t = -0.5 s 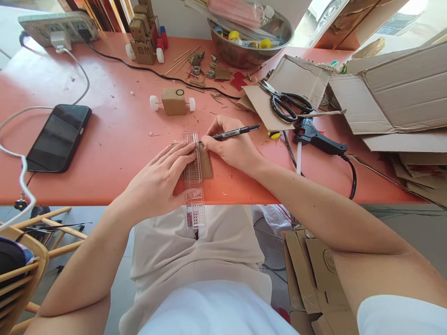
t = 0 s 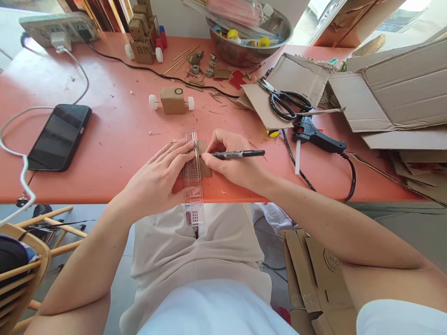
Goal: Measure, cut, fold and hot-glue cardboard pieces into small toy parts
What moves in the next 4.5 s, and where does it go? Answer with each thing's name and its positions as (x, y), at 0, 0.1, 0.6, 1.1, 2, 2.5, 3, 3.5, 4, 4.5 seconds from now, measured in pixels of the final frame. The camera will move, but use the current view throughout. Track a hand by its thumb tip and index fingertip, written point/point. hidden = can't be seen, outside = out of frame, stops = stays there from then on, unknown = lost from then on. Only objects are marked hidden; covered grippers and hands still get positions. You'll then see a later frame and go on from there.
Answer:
black marker pen: (234, 154) (235, 161) (241, 180) (238, 184) (232, 192) (235, 190) (228, 121) (221, 129) (219, 130) (222, 155)
clear plastic ruler: (193, 178) (193, 177) (192, 177) (193, 177) (183, 179) stops
left hand: (193, 185)/(196, 157) (193, 185)/(196, 157) (191, 183)/(196, 156) (190, 184)/(196, 156) (182, 186)/(187, 157) stops
right hand: (201, 156)/(213, 157) (201, 161)/(213, 163) (204, 177)/(217, 178) (206, 171)/(207, 176) (209, 174)/(203, 176) (208, 175)/(203, 175) (184, 124)/(191, 124) (191, 138)/(199, 135) (188, 137)/(197, 135) (192, 159)/(200, 156)

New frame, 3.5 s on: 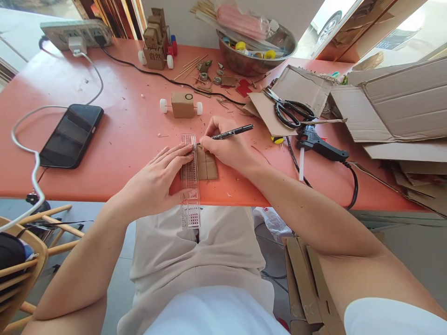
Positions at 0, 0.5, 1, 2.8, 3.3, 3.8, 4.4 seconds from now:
black marker pen: (228, 134) (225, 134) (229, 159) (252, 154) stops
clear plastic ruler: (190, 181) (190, 180) (189, 180) (137, 173) stops
small marked cardboard piece: (203, 163) (203, 163) (203, 163) (203, 163) (203, 163) (203, 163) (177, 117)
black-handled scissors: (288, 110) (288, 110) (288, 110) (288, 110) (288, 110) (288, 99) (288, 27)
right hand: (198, 141)/(206, 138) (195, 140)/(204, 139) (199, 162)/(207, 159) (254, 145)/(244, 136) (274, 125)/(263, 126) (279, 112)/(286, 91) (258, 17)/(266, 61)

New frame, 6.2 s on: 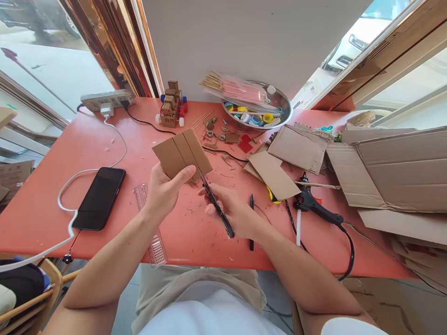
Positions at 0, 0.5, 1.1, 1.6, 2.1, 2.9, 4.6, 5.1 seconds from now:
small marked cardboard piece: (182, 156) (184, 157) (184, 158) (184, 159) (182, 158) (187, 168) (191, 178) (189, 180)
left hand: (202, 166)/(189, 165) (205, 168)/(191, 167) (208, 171)/(194, 173) (205, 173)/(193, 178) (204, 173)/(190, 181) (203, 171)/(191, 176) (200, 169)/(177, 185) (200, 168)/(171, 186)
right hand: (194, 204)/(207, 207) (197, 205)/(206, 204) (189, 202)/(214, 203) (197, 204)/(214, 205) (186, 198)/(213, 203) (189, 197)/(212, 206) (189, 200)/(211, 208) (186, 203)/(206, 215)

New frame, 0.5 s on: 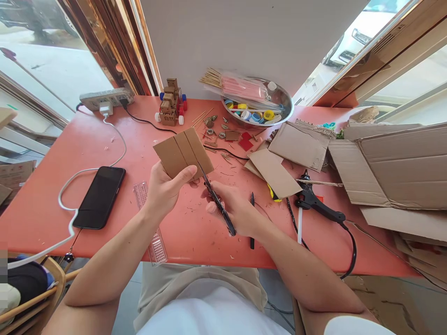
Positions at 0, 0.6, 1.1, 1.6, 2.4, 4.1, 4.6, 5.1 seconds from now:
small marked cardboard piece: (184, 155) (184, 156) (183, 157) (181, 156) (186, 166) (190, 177) (189, 178) (192, 180)
left hand: (205, 166)/(190, 165) (207, 169)/(193, 171) (205, 171)/(193, 176) (204, 171)/(190, 179) (202, 169)/(190, 175) (200, 167)/(177, 184) (199, 166)/(171, 184) (204, 168)/(176, 184)
right hand: (197, 203)/(206, 202) (188, 201)/(214, 201) (197, 203)/(214, 203) (186, 197)/(213, 202) (188, 195)/(212, 205) (188, 198)/(211, 207) (185, 201)/(206, 213) (186, 204)/(212, 217)

